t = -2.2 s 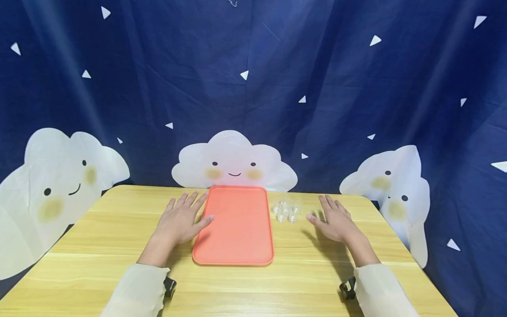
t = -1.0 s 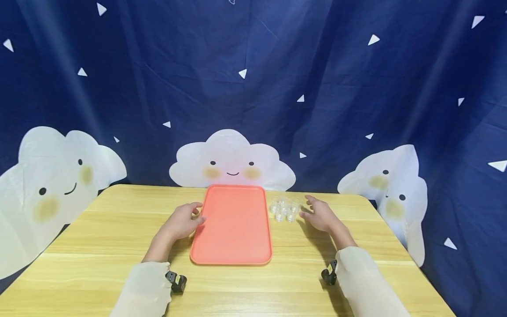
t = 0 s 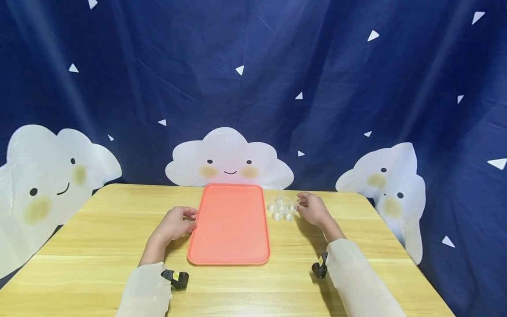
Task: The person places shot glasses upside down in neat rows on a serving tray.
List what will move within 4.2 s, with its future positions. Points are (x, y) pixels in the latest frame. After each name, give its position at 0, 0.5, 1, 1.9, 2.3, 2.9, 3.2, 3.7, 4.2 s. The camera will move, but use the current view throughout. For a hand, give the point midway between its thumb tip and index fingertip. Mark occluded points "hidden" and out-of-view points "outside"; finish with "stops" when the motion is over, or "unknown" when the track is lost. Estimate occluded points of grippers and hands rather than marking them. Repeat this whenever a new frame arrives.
clear shot glass: (293, 205) (294, 205) (295, 206) (296, 187) (285, 182) (262, 180) (252, 182) (234, 189) (229, 191)
right hand: (296, 201) (294, 202) (294, 206) (296, 191) (285, 183) (259, 182) (247, 184) (230, 192) (223, 195)

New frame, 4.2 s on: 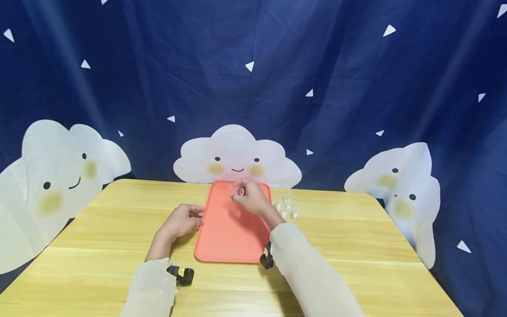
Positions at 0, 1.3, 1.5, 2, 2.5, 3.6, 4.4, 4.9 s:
clear shot glass: (236, 189) (223, 201) stops
right hand: (231, 193) (218, 206) (217, 205) (219, 198) (230, 186) (284, 191) (299, 202) (299, 211)

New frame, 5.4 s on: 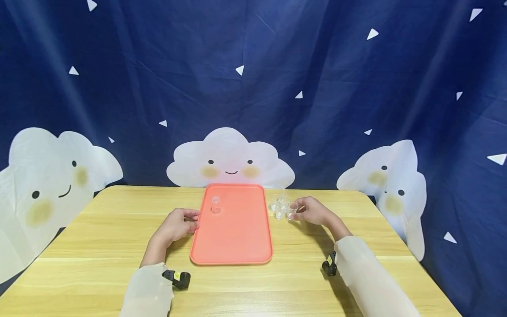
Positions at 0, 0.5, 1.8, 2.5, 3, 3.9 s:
clear shot glass: (292, 212) (293, 211) (291, 187) (260, 185) (247, 189) (240, 193)
right hand: (290, 215) (291, 214) (287, 192) (258, 191) (244, 192) (239, 196)

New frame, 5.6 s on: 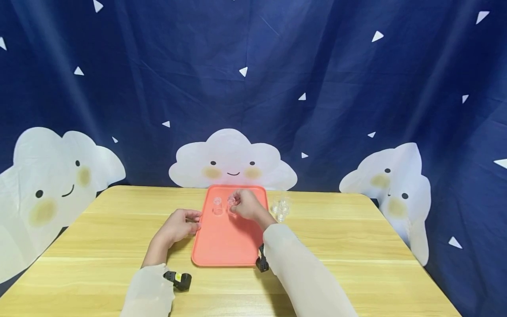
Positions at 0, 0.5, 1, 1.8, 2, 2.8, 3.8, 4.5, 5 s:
right hand: (229, 207) (229, 207) (231, 200) (250, 191) (258, 192) (286, 197) (292, 207) stops

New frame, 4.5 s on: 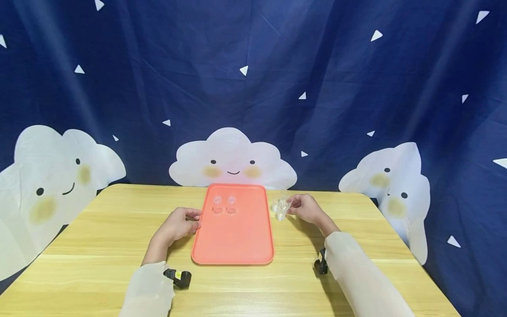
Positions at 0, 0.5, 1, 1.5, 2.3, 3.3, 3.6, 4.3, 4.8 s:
clear shot glass: (287, 207) (289, 206) (299, 203) (300, 194) (287, 186) (269, 189) (266, 190) (256, 192) (249, 199)
right hand: (287, 208) (289, 208) (297, 205) (298, 199) (287, 191) (268, 191) (264, 192) (253, 197) (245, 202)

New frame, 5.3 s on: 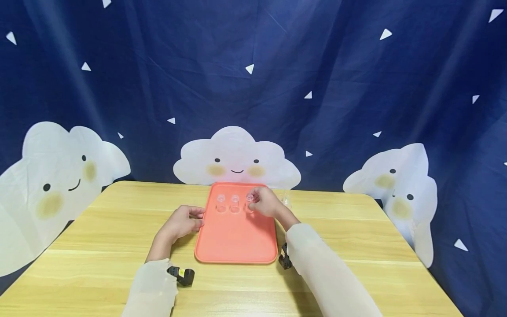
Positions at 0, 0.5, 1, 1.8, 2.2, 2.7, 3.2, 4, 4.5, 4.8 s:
right hand: (247, 205) (249, 205) (251, 205) (267, 193) (280, 190) (291, 192) (291, 196) stops

